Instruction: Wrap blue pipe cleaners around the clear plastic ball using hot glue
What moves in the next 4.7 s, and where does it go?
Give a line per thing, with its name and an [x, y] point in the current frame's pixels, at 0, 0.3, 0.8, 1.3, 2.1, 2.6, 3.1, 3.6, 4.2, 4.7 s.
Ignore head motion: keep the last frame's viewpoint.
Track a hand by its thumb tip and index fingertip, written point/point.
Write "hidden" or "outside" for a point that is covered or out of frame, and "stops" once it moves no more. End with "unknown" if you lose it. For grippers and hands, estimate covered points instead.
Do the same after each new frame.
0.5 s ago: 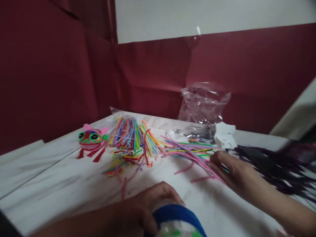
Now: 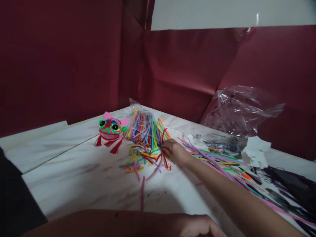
blue pipe cleaner: hidden hidden [191, 172] [195, 183] outside outside outside outside outside outside
right hand: [164, 148]/[161, 150] [162, 144]/[162, 149] [210, 183]/[215, 197] [227, 225]/[223, 236] [199, 178]/[188, 178] outside outside outside outside outside

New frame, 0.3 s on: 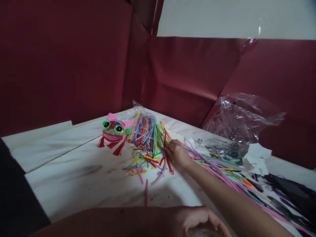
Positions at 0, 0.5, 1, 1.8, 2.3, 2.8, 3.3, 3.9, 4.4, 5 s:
blue pipe cleaner: hidden [196, 176] [199, 188] outside outside outside outside outside outside outside
right hand: [165, 147]/[165, 152] [216, 189]/[220, 203] [233, 231]/outside [209, 183]/[195, 183] outside outside outside outside outside outside

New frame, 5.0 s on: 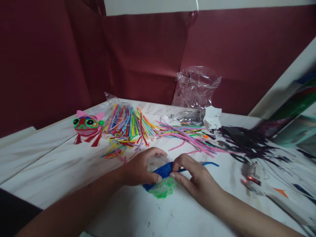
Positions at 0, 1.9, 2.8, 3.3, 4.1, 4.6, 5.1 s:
clear plastic ball with blue band and green specks: [160, 176] [161, 170] [160, 169] [160, 168] [161, 167] [161, 164] [162, 164]
left hand: [163, 183]/[166, 158] [159, 165]/[164, 151] [162, 175]/[164, 152] [163, 176]/[164, 151] [161, 176]/[164, 150] [162, 175]/[163, 149] [163, 178]/[164, 149]
right hand: [173, 172]/[176, 176] [175, 165]/[174, 166] [174, 166]/[173, 166] [174, 165]/[171, 166] [174, 164]/[175, 169] stops

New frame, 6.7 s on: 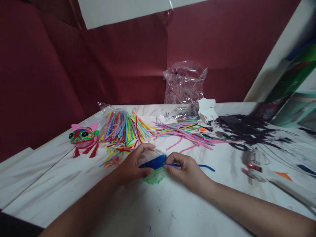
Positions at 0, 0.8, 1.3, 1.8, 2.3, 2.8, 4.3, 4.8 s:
blue pipe cleaner: [176, 165] [175, 169] [175, 166] [173, 166] [174, 164] [174, 165] [172, 165] [169, 162]

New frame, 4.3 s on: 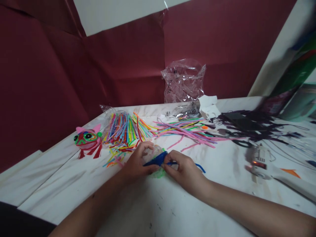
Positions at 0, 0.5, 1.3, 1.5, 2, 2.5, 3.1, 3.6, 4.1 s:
blue pipe cleaner: [170, 163] [168, 161] [167, 159] [166, 158] [165, 159] [164, 159] [162, 161] stops
left hand: [159, 167]/[153, 151] [156, 167]/[150, 149] [159, 166]/[151, 146] [158, 168]/[151, 147] [160, 163]/[151, 147] [159, 164]/[150, 147] [156, 166]/[149, 146] [156, 168]/[152, 147] [155, 166]/[149, 147]

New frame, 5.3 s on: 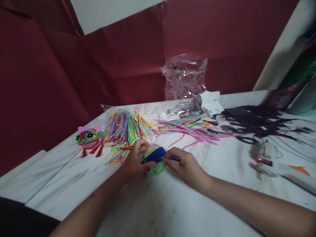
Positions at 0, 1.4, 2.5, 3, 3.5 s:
clear plastic ball with blue band and green specks: [154, 159] [153, 160] [154, 161] [152, 158] [147, 156]
blue pipe cleaner: [161, 158] [161, 160] [160, 161] [156, 156] [144, 142]
left hand: [156, 164]/[148, 147] [156, 165]/[151, 145] [158, 168]/[153, 147] [153, 160]/[147, 144] [141, 152]/[142, 143]
right hand: [165, 159]/[165, 163] [166, 159]/[165, 163] [165, 161]/[164, 164] [168, 155]/[166, 156] [191, 134]/[196, 142]

